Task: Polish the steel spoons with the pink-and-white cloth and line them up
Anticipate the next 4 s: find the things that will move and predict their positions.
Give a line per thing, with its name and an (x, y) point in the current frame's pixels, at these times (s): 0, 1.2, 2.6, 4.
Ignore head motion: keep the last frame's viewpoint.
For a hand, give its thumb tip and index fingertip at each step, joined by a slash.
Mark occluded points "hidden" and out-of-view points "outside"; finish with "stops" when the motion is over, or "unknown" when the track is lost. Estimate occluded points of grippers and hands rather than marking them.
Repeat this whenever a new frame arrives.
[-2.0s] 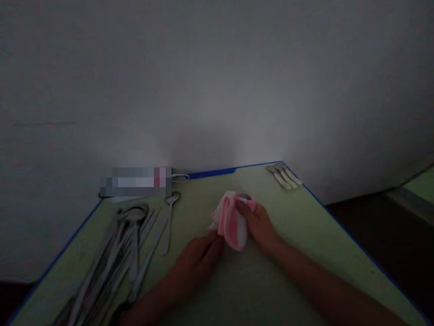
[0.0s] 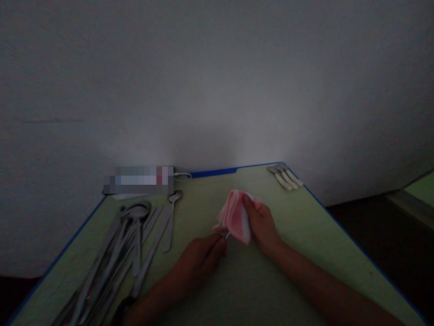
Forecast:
pink-and-white striped cloth: (236, 215) (230, 218) (239, 201) (245, 206)
round-bowled steel spoon: (229, 234) (222, 229) (229, 226) (239, 222)
left hand: (225, 242)/(227, 255) (223, 238)/(232, 237) (226, 242)/(224, 254) (229, 246)/(223, 261)
right hand: (246, 199)/(239, 208) (238, 202)/(232, 204) (254, 189)/(246, 189) (252, 193)/(245, 198)

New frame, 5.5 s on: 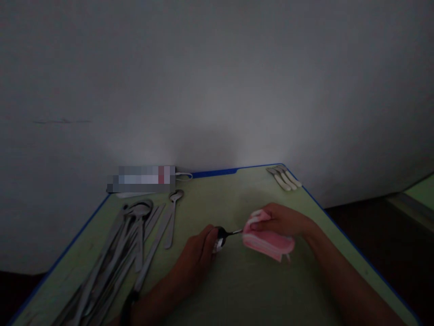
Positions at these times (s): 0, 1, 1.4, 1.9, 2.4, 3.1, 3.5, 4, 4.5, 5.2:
pink-and-white striped cloth: (266, 240) (248, 240) (246, 241) (244, 205) (242, 203) (234, 219) (239, 211) (247, 199) (240, 209) (249, 202)
round-bowled steel spoon: (240, 232) (219, 219) (208, 219) (213, 230) (216, 233) (219, 251) (230, 236) (232, 227) (231, 231) (242, 229)
left hand: (217, 236)/(221, 244) (221, 226)/(223, 221) (210, 217)/(217, 224) (217, 223)/(219, 241) (219, 227)/(219, 249) (233, 247)/(233, 258) (231, 247)/(233, 257) (226, 242)/(229, 253) (228, 244)/(230, 254) (230, 265)/(239, 257)
right hand: (254, 229)/(254, 235) (236, 226)/(238, 236) (237, 225)/(236, 229) (255, 191)/(248, 190) (256, 194)/(243, 190) (238, 208)/(234, 207) (252, 198)/(242, 205) (255, 192)/(250, 193) (249, 199)/(239, 201) (256, 192)/(250, 193)

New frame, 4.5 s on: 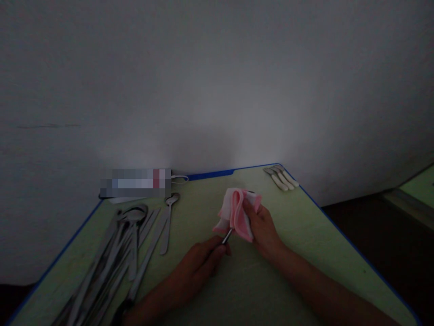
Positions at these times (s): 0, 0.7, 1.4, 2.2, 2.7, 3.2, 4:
pink-and-white striped cloth: (237, 213) (245, 204) (247, 205) (241, 208) (234, 217) (247, 232) (254, 239)
round-bowled steel spoon: (228, 235) (239, 233) (237, 233) (235, 230) (237, 223) (244, 218) (236, 235)
left hand: (225, 250)/(228, 259) (227, 272)/(236, 262) (224, 262)/(216, 285) (230, 255)/(223, 276) (231, 251)/(222, 274) (214, 232)/(215, 225) (218, 241)/(215, 264)
right hand: (245, 201)/(236, 204) (252, 194)/(247, 196) (254, 200)/(252, 199) (248, 195)/(241, 194) (244, 201)/(237, 204) (238, 225)/(242, 230) (246, 235)/(253, 239)

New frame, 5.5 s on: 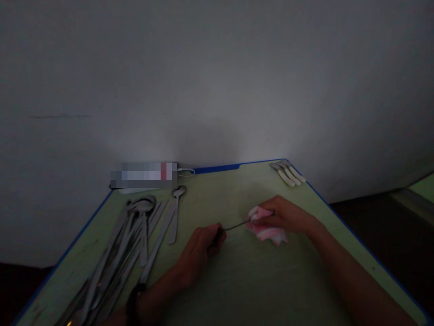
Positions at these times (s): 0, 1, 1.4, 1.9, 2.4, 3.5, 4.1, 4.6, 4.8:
pink-and-white striped cloth: (265, 228) (258, 233) (253, 232) (254, 228) (256, 222) (248, 230) (257, 217) (252, 225) (248, 232)
round-bowled steel spoon: (243, 223) (244, 219) (242, 222) (242, 218) (239, 214) (240, 219) (240, 209) (224, 207) (218, 214)
left hand: (213, 225)/(218, 243) (218, 221)/(227, 215) (222, 225)/(229, 218) (218, 222)/(225, 217) (212, 218)/(221, 216) (217, 223)/(225, 218) (202, 213)/(215, 209) (218, 217)/(220, 208) (217, 217)/(223, 216)
right hand: (255, 223)/(262, 227) (247, 227)/(254, 229) (245, 230)/(250, 230) (247, 226)/(252, 226) (248, 219)/(252, 219) (241, 228)/(245, 227) (255, 211)/(251, 210) (246, 216)/(249, 221) (240, 225)/(244, 228)

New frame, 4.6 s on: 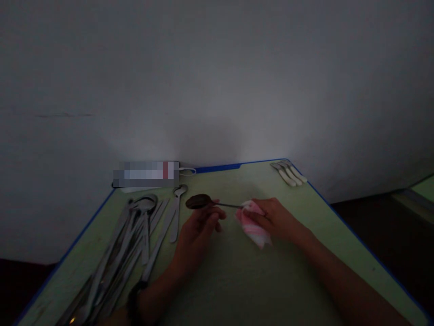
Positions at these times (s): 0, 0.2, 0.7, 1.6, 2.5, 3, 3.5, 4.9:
pink-and-white striped cloth: (253, 224) (249, 231) (253, 222) (249, 202) (248, 208) (247, 212) (241, 208) (242, 208)
round-bowled steel spoon: (226, 206) (219, 213) (214, 211) (219, 230) (225, 235) (226, 236) (229, 234) (230, 233)
left hand: (219, 215)/(221, 207) (219, 216)/(224, 215) (212, 213)/(217, 210) (222, 223)/(227, 230) (231, 229)/(233, 238) (231, 230)/(234, 239) (233, 243)/(239, 234) (234, 238)/(238, 236)
right hand: (247, 215)/(250, 220) (241, 224)/(245, 227) (250, 217)/(241, 210) (256, 193)/(251, 191) unknown

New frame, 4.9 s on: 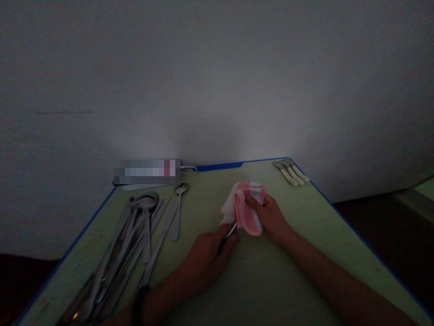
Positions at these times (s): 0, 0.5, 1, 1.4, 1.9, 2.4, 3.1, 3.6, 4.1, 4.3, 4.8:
left hand: (236, 238)/(240, 236) (235, 237)/(239, 240) (236, 237)/(238, 241) (235, 236)/(237, 243) (236, 236)/(237, 241) (236, 237)/(238, 241) (235, 237)/(238, 241) (236, 237)/(238, 242) (234, 235)/(237, 241) (235, 234)/(237, 244) (237, 238)/(236, 250)
right hand: (248, 198)/(243, 198) (248, 198)/(244, 198) (247, 198)/(244, 199) (248, 198)/(244, 198) (247, 198)/(243, 198) (248, 198)/(244, 199) (248, 199)/(244, 199) (250, 196)/(245, 201) (247, 201)/(238, 204) (251, 195)/(248, 195) (255, 192)/(250, 192)

